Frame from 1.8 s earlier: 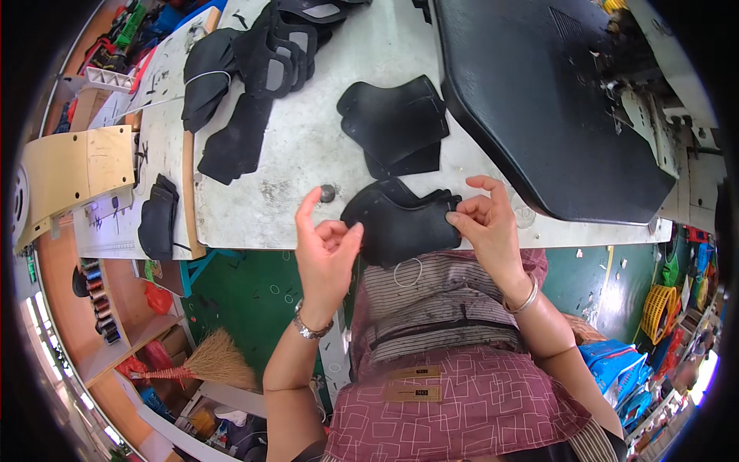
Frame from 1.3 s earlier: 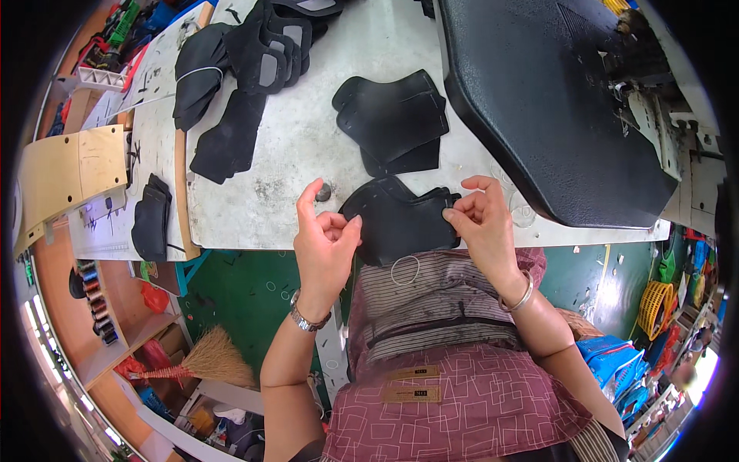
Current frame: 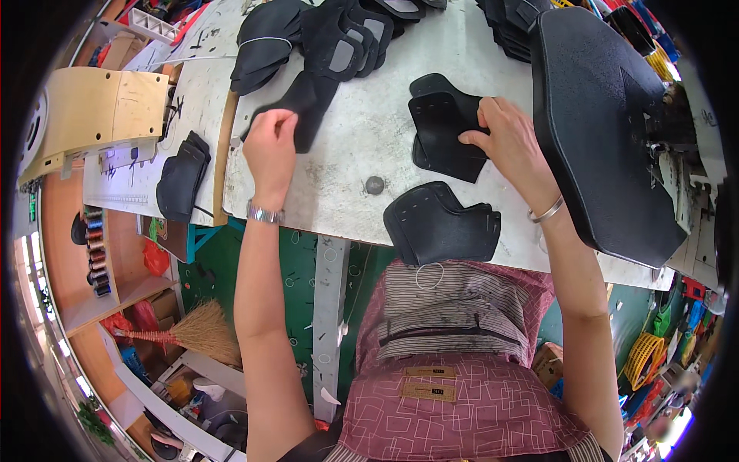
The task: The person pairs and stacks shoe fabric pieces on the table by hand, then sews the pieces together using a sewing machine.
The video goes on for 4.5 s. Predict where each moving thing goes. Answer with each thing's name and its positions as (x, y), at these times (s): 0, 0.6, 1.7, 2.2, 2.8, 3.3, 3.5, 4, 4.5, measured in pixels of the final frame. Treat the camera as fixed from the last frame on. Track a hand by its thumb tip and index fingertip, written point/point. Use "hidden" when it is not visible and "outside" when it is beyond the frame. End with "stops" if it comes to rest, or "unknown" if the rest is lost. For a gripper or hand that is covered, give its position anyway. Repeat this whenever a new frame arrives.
black leather shoe piece: (448, 129) (452, 212) (453, 306) (462, 293) (449, 285) (441, 234) (440, 234) (441, 232) (445, 229)
matte black fabric shoe piece: (298, 112) (375, 136) stops
left hand: (294, 117)/(289, 117) (424, 240)/(399, 171) (439, 332)/(449, 292) (458, 290)/(462, 244) (416, 291)/(401, 218) (401, 219)/(366, 174) (401, 217)/(368, 174) (400, 212)/(370, 167) (457, 273)/(467, 208)
right hand: (471, 147)/(488, 127) (499, 241)/(494, 231) (486, 304)/(486, 286) (512, 282)/(500, 273) (488, 274)/(481, 264) (483, 240)/(495, 223) (482, 239)/(491, 235) (482, 234)/(499, 211) (480, 234)/(494, 210)

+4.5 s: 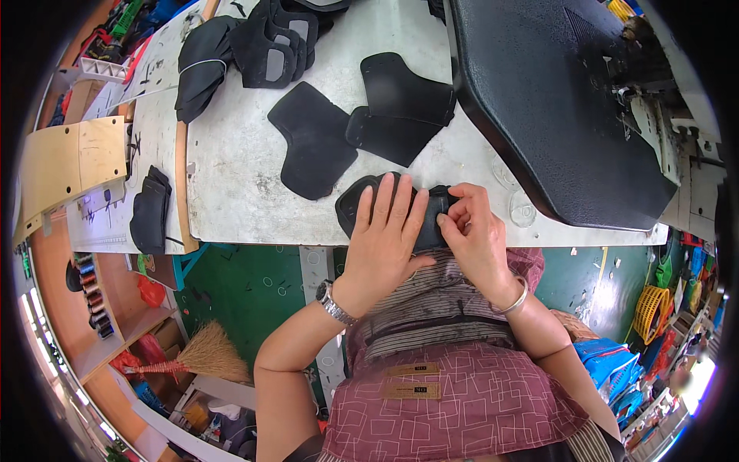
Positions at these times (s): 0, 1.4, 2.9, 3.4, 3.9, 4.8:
stack of black shoe pieces: (395, 213) (164, 203) stops
black leather shoe piece: (404, 91) (411, 114) (411, 293) (393, 219) (394, 216) hidden
matte black fabric shoe piece: (313, 140) (310, 129) (396, 216) hidden hidden hidden
left hand: (428, 261)/(424, 194) (354, 148)/(337, 120) (400, 299)/(406, 286) (345, 215)/(313, 176) (352, 210)/(323, 175) (374, 253)/(365, 215)
right hand: (445, 218)/(455, 191) (437, 134)/(440, 96) (475, 245)/(478, 249) (449, 205)/(461, 175) (449, 201)/(459, 181) (445, 133)/(444, 129)

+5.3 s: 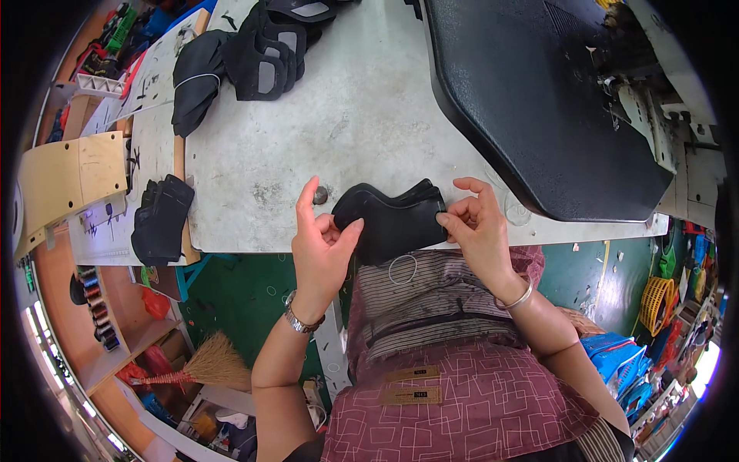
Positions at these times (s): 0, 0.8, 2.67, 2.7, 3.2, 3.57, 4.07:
stack of black shoe pieces: (164, 218) (164, 218) (158, 202) (156, 202) (218, 421) outside outside
left hand: (353, 224)/(314, 182) (362, 222)/(333, 182) (117, 245)/(123, 202) (115, 260)/(117, 209) (243, 444)/(212, 425) outside outside
right hand: (442, 216)/(454, 187) (442, 214)/(442, 203) (168, 198)/(141, 152) (165, 192)/(148, 147) (246, 415)/(160, 374) (297, 237)/(266, 242) (345, 168)/(317, 164)

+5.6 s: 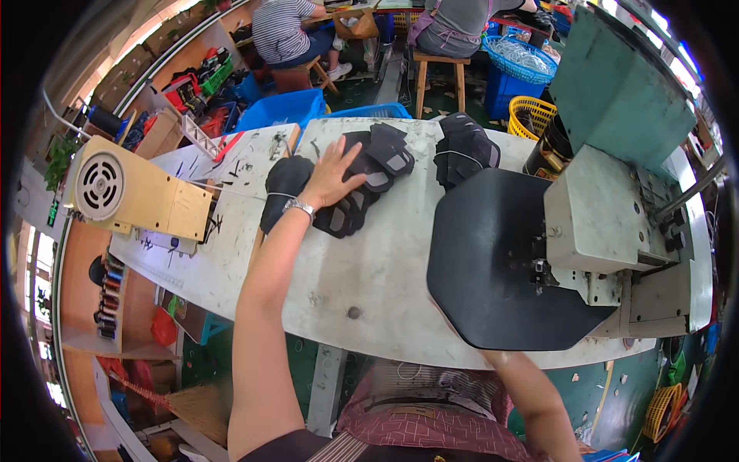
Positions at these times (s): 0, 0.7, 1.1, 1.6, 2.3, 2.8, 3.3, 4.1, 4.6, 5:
pile of black pieces with gray patches: (358, 179) (391, 294) (425, 317) (408, 309) (408, 289) stops
black shoe piece with gray patch: hidden hidden hidden hidden (453, 330) (450, 350) (495, 366) (521, 334) (527, 331) (528, 320)
left hand: (366, 178)/(359, 143) (399, 320)/(412, 272) (398, 315)/(403, 264) (363, 310)/(364, 281) (454, 340)/(452, 310) (438, 357)/(439, 350) (478, 372)/(500, 335) (482, 320)/(530, 293) (489, 322)/(530, 294) (485, 317)/(531, 283)
right hand: (447, 280)/(457, 253) (421, 316)/(443, 282) (452, 336)/(458, 315) (431, 328)/(446, 292) (475, 344)/(482, 329) (453, 370)/(464, 352) (524, 370)/(538, 350) (546, 344)/(550, 326) (549, 343)/(553, 322) (556, 334)/(558, 310)

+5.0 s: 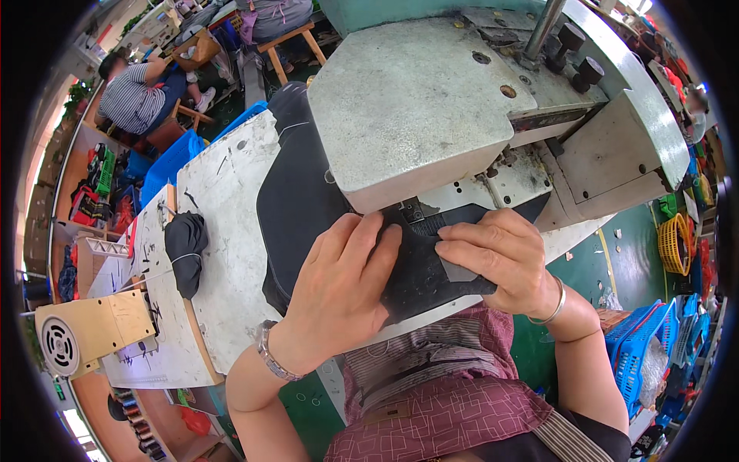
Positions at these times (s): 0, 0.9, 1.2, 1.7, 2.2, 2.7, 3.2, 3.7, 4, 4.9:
black shoe piece with gray patch: (418, 271) (414, 268) (408, 267) (414, 275) (413, 266) (408, 259) (405, 247) (396, 239) (388, 234) (344, 203)
left hand: (370, 289)/(396, 229) (368, 287)/(393, 226) (369, 285)/(393, 226) (393, 299)/(394, 228) (412, 301)/(394, 232) (411, 296)/(387, 232) (398, 280)/(379, 228) (387, 265)/(384, 225) (392, 269)/(376, 219) (366, 232)/(366, 177)
right hand: (472, 265)/(446, 245) (477, 253)/(459, 221) (446, 260)/(424, 218) (473, 260)/(457, 228) (477, 269)/(462, 252) (479, 258)/(465, 249) (474, 246)/(462, 240) (471, 247)/(458, 236) (470, 249)/(458, 238) (444, 266)/(415, 245)

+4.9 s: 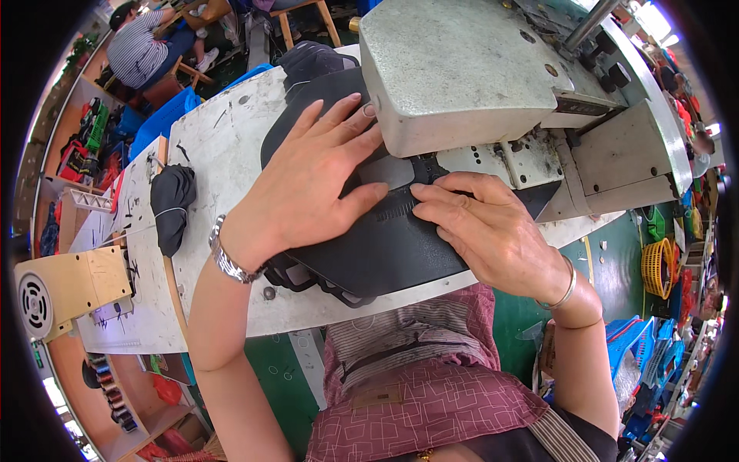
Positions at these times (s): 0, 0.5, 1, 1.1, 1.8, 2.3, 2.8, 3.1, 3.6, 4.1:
black shoe piece with gray patch: (358, 156) (360, 150) (350, 135) (346, 132) (337, 145) (330, 153) (332, 181) (371, 204) (370, 187) (347, 166)
left hand: (377, 191)/(384, 134) (363, 184)/(386, 164) (376, 215)/(388, 168) (382, 225)/(391, 174) (382, 235)/(390, 176) (385, 238)/(386, 167) (435, 285)/(409, 174) (452, 310)/(423, 198) (387, 229)/(408, 188) (380, 201)/(397, 156)
right hand: (454, 235)/(430, 208) (442, 235)/(429, 207) (440, 234)/(431, 205) (439, 233)/(433, 204) (440, 230)/(436, 207) (437, 228)/(433, 202) (439, 226)/(435, 199) (444, 226)/(443, 203) (449, 239)/(441, 221) (435, 232)/(431, 204)

